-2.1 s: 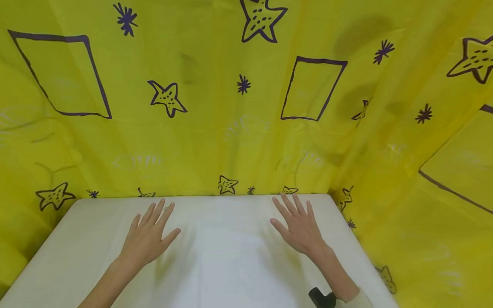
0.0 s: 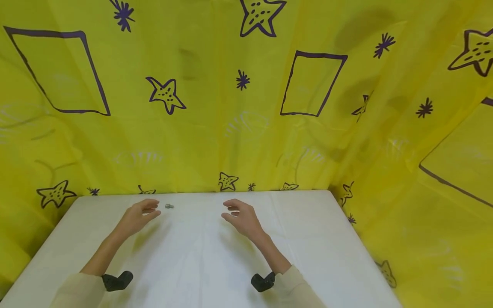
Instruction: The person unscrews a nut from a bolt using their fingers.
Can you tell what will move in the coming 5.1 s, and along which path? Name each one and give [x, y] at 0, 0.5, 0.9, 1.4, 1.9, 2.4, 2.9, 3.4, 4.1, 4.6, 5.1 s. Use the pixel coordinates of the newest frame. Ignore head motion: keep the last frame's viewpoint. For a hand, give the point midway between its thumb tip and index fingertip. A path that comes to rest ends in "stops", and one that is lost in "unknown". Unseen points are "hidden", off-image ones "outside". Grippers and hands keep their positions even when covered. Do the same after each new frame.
small silver bolt: [170, 206] [170, 206] [170, 206] [170, 206] [170, 206] [168, 205] [169, 205] [170, 207] [171, 203] [175, 202] [182, 206]
small silver nut: [169, 206] [169, 206] [169, 206] [169, 206] [169, 206] [167, 205] [169, 205] [168, 207] [170, 203] [174, 202] [182, 206]
left hand: [162, 209] [163, 209] [163, 209] [166, 207] [166, 207] [168, 205] [169, 205] [169, 207] [172, 204] [176, 204] [183, 208]
right hand: [226, 210] [208, 210] [202, 210] [191, 213] [181, 211] [174, 209] [175, 208] [174, 210] [175, 204] [180, 203] [187, 208]

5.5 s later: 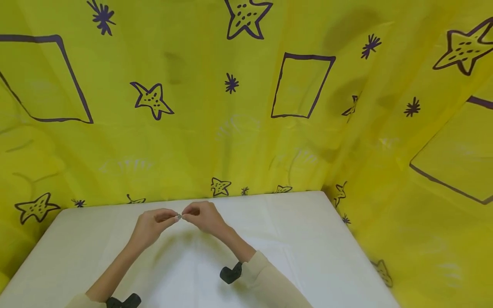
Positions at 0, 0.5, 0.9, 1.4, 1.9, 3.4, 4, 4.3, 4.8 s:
small silver bolt: [180, 216] [185, 219] [194, 220] [201, 222] [205, 222] [219, 222] stops
small silver nut: [179, 216] [185, 219] [193, 220] [201, 222] [205, 222] [221, 222] stops
left hand: [181, 218] [186, 221] [195, 222] [203, 225] [207, 226] [225, 224] [221, 221] stops
right hand: [185, 217] [191, 221] [200, 222] [208, 224] [211, 224] [224, 223] stops

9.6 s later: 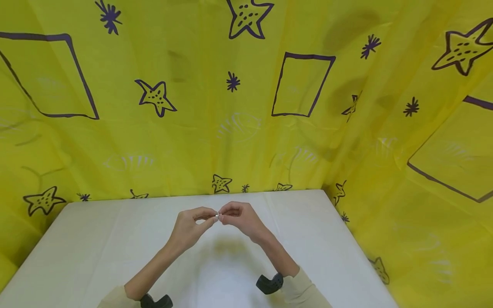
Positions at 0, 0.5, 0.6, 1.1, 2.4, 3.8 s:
right hand: [222, 217] [222, 219] [222, 217] [221, 217] [228, 215] [230, 211]

